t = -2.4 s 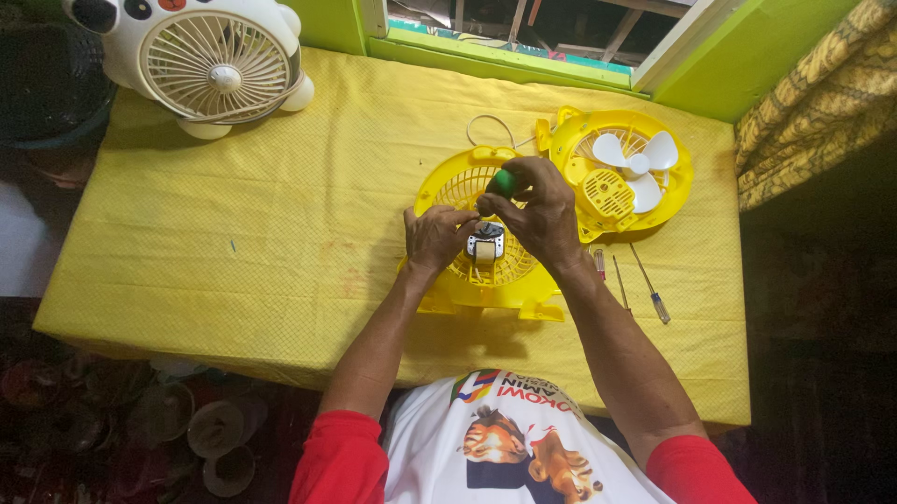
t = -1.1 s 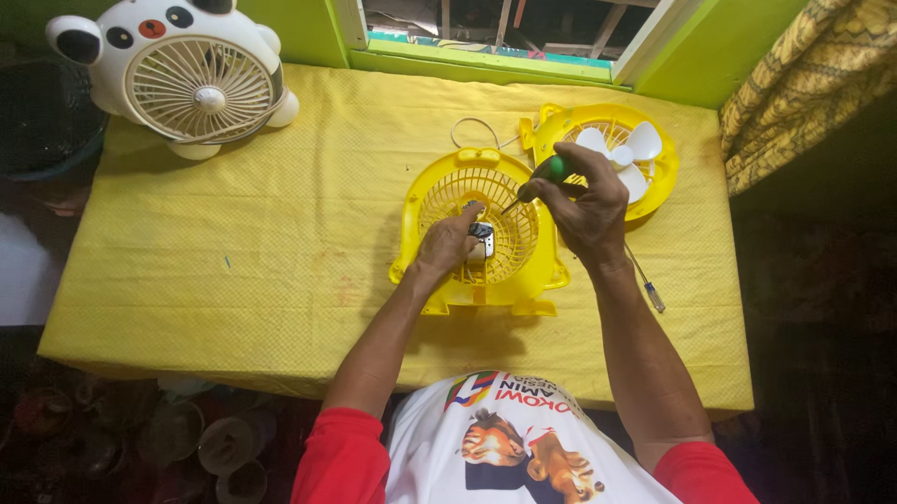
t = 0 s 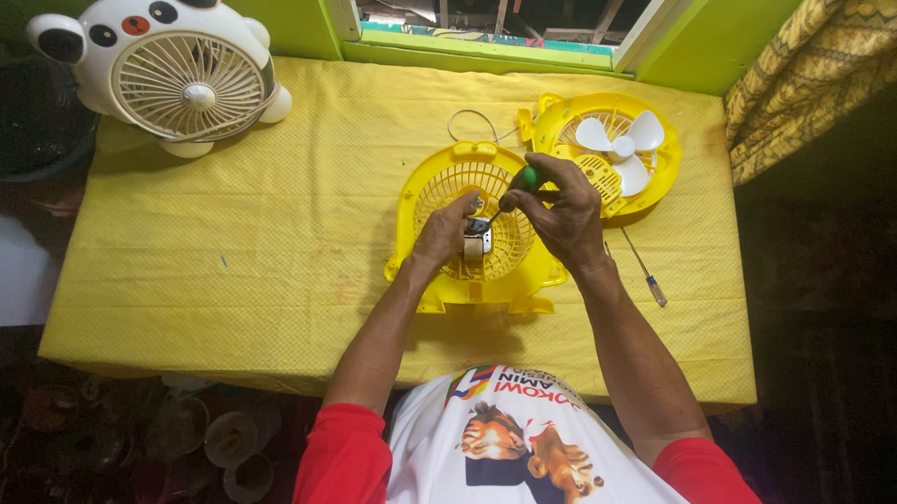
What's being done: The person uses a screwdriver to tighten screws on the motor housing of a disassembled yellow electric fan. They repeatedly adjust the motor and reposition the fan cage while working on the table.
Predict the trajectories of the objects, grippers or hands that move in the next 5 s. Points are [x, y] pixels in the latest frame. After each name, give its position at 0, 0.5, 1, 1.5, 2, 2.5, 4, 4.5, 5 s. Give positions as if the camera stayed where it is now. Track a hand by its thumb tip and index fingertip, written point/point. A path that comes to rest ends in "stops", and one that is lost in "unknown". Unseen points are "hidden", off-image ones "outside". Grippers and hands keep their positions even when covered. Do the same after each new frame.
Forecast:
green-handled screwdriver: [514, 193] [506, 193] [507, 190] [508, 188] [503, 192] [506, 189] [535, 199] stops
right hand: [508, 193]/[527, 156] [513, 191]/[516, 152] [512, 188]/[517, 152] [495, 185]/[520, 167] [501, 196]/[500, 152] [493, 193]/[518, 158] [536, 192]/[552, 163] stops

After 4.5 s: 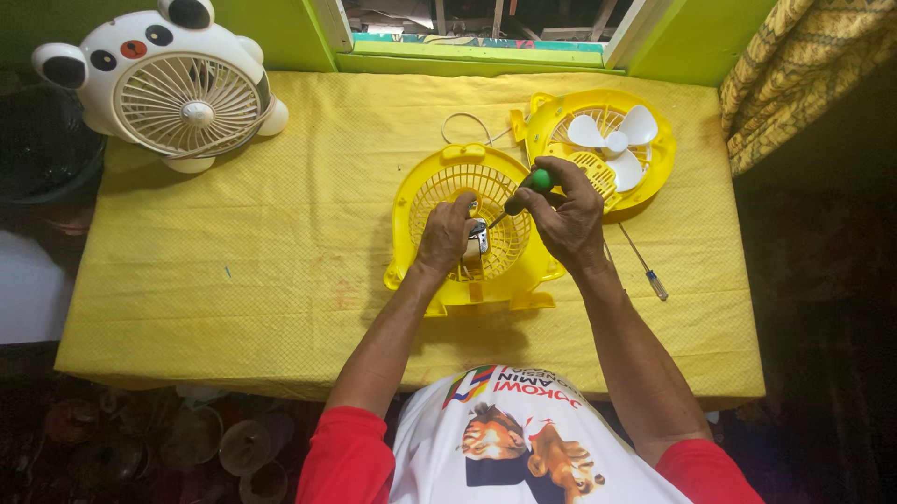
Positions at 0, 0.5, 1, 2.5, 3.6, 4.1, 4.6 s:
left hand: [475, 224]/[473, 197] [469, 224]/[479, 193] [473, 225]/[485, 197] [475, 229]/[483, 198] [473, 227]/[478, 187] [473, 226]/[478, 182] [456, 217]/[469, 173]
right hand: [521, 192]/[534, 163] [525, 189]/[540, 160] [528, 191]/[542, 163] [512, 210]/[521, 182] [514, 197]/[522, 168] [511, 197]/[522, 165] [504, 195]/[516, 162]

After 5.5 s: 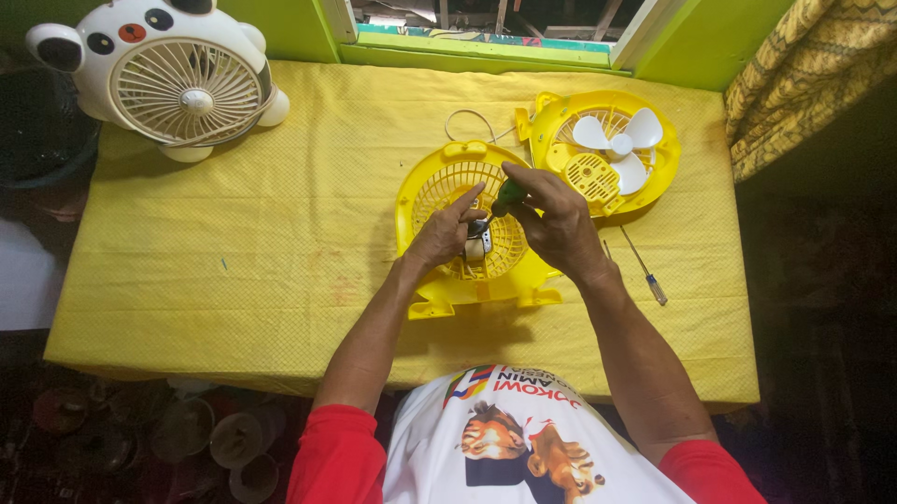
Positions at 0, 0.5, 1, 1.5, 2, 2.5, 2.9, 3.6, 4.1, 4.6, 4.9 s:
green-handled screwdriver: [506, 199] [510, 200] [490, 193] [485, 191] [479, 196] [471, 187] [485, 186] [676, 247] [688, 272] [654, 282] [637, 283]
left hand: [461, 225]/[482, 183] [454, 207]/[466, 175] [433, 216]/[433, 186] [440, 223]/[451, 206] [443, 223]/[454, 209] [439, 222]/[454, 207] [439, 227]/[448, 205] [519, 242]/[526, 226] [600, 263]/[608, 249] [612, 284]/[611, 262] [595, 285]/[603, 258]
right hand: [506, 205]/[504, 161] [499, 208]/[519, 174] [484, 202]/[494, 163] [480, 201]/[488, 164] [479, 210]/[476, 166] [468, 197]/[465, 160] [477, 198]/[495, 162] [726, 239]/[744, 225] [734, 249]/[740, 234] [673, 245]/[673, 233] [644, 242]/[652, 231]

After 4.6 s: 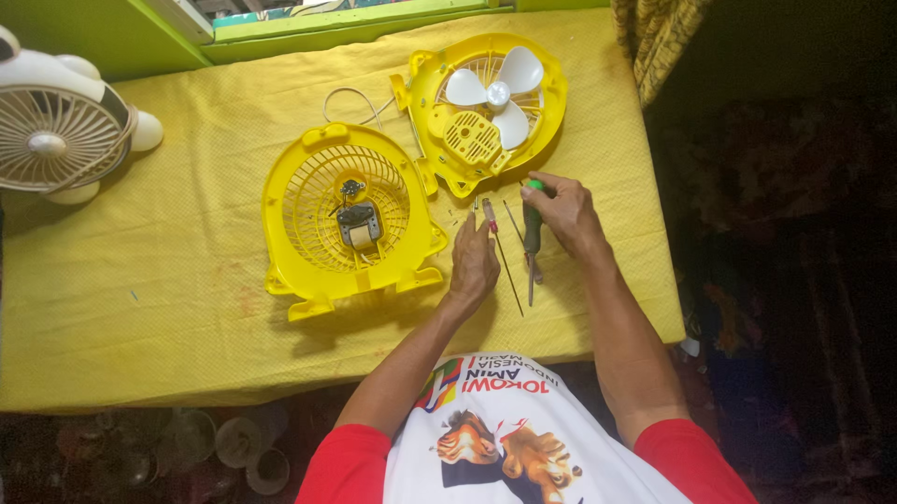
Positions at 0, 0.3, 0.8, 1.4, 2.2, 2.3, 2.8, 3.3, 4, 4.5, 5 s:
green-handled screwdriver: [533, 234] [524, 237] [522, 239] [493, 227] stops
small metal screw: hidden hidden hidden hidden hidden hidden [465, 232] [365, 218] [336, 201] [340, 210] [343, 210]
left hand: [490, 245]/[487, 222] [482, 247]/[484, 219] [481, 248]/[484, 223] [491, 234]/[491, 223] [491, 249]/[479, 225] [494, 247]/[481, 225] [467, 234]/[475, 221] [362, 221]/[367, 206] [315, 211]/[317, 181] [327, 216]/[329, 184] [324, 214]/[332, 186]
right hand: [526, 195]/[535, 180] [506, 196]/[522, 182] [504, 202]/[519, 191] [519, 213]/[519, 204] [508, 240]/[503, 233] [514, 236]/[509, 227] [468, 241]/[463, 230] [361, 221]/[365, 212] [341, 203]/[339, 196] [348, 210]/[345, 203] [352, 213]/[348, 207]

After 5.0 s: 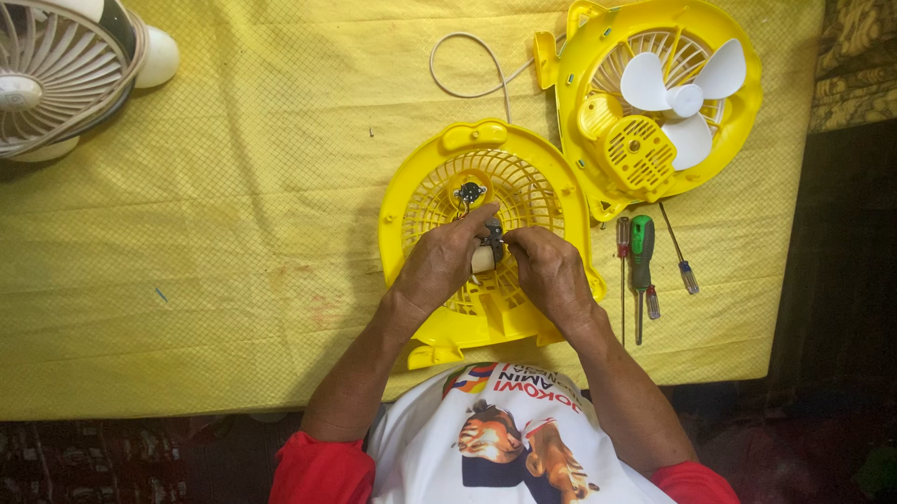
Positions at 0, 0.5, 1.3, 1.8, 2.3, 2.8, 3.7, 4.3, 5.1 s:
yellow fan cage with motor: [485, 235] [485, 236] [486, 237] [484, 227] [468, 226] stops
small metal screw: hidden hidden hidden hidden hidden hidden hidden [642, 258] [533, 289]
left hand: [474, 240]/[491, 206] [480, 244]/[491, 209] [476, 240]/[493, 207] [499, 264]/[517, 235] [568, 300]/[579, 279] [625, 266]/[610, 260] [627, 254]/[612, 247] [634, 268]/[630, 252] [465, 256]/[476, 228]
right hand: [514, 247]/[510, 238] [514, 247]/[509, 237] [509, 250]/[505, 239] [618, 243]/[618, 228] [635, 260]/[634, 247] [618, 240]/[627, 232] [617, 222]/[619, 218] [651, 268]/[654, 264] [540, 294]/[545, 288]

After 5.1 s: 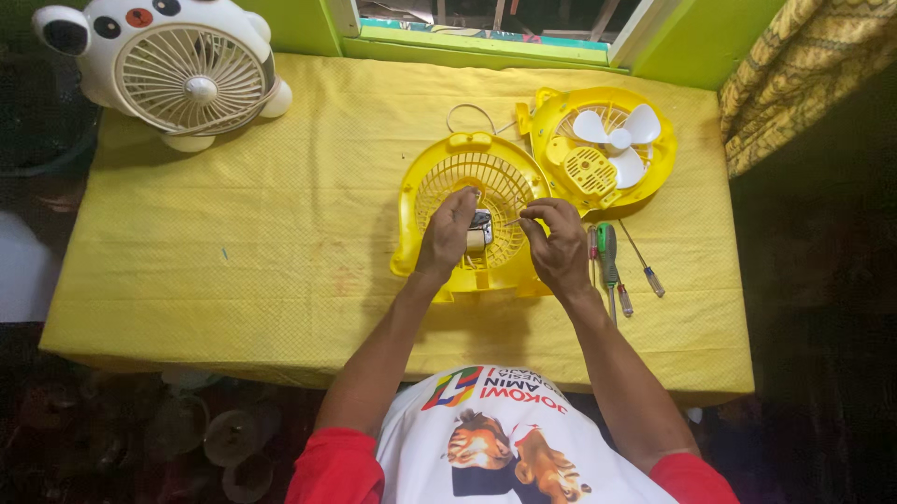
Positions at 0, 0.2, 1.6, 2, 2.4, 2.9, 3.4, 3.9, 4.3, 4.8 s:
green-handled screwdriver: [608, 266] [608, 266] [608, 266] [608, 266] [608, 266] [617, 268] [629, 269] [656, 220] [564, 186] [522, 188]
small metal screw: [519, 217] [487, 219] hidden hidden hidden hidden hidden hidden hidden hidden
left hand: [471, 197]/[480, 191] [435, 185]/[458, 188] [421, 180]/[429, 181] [436, 187]/[436, 183] [537, 228]/[536, 214] [616, 252]/[607, 247] [608, 260]/[598, 247] [616, 262]/[615, 231] [535, 220]/[538, 195] [509, 208]/[509, 192]
right hand: [523, 221]/[527, 215] [495, 221]/[499, 214] [448, 219]/[446, 213] [542, 201]/[543, 190] [627, 242]/[631, 234] [618, 267]/[633, 252] [622, 260]/[645, 241] [654, 216]/[708, 170] [556, 198]/[603, 140] [517, 200]/[538, 155]

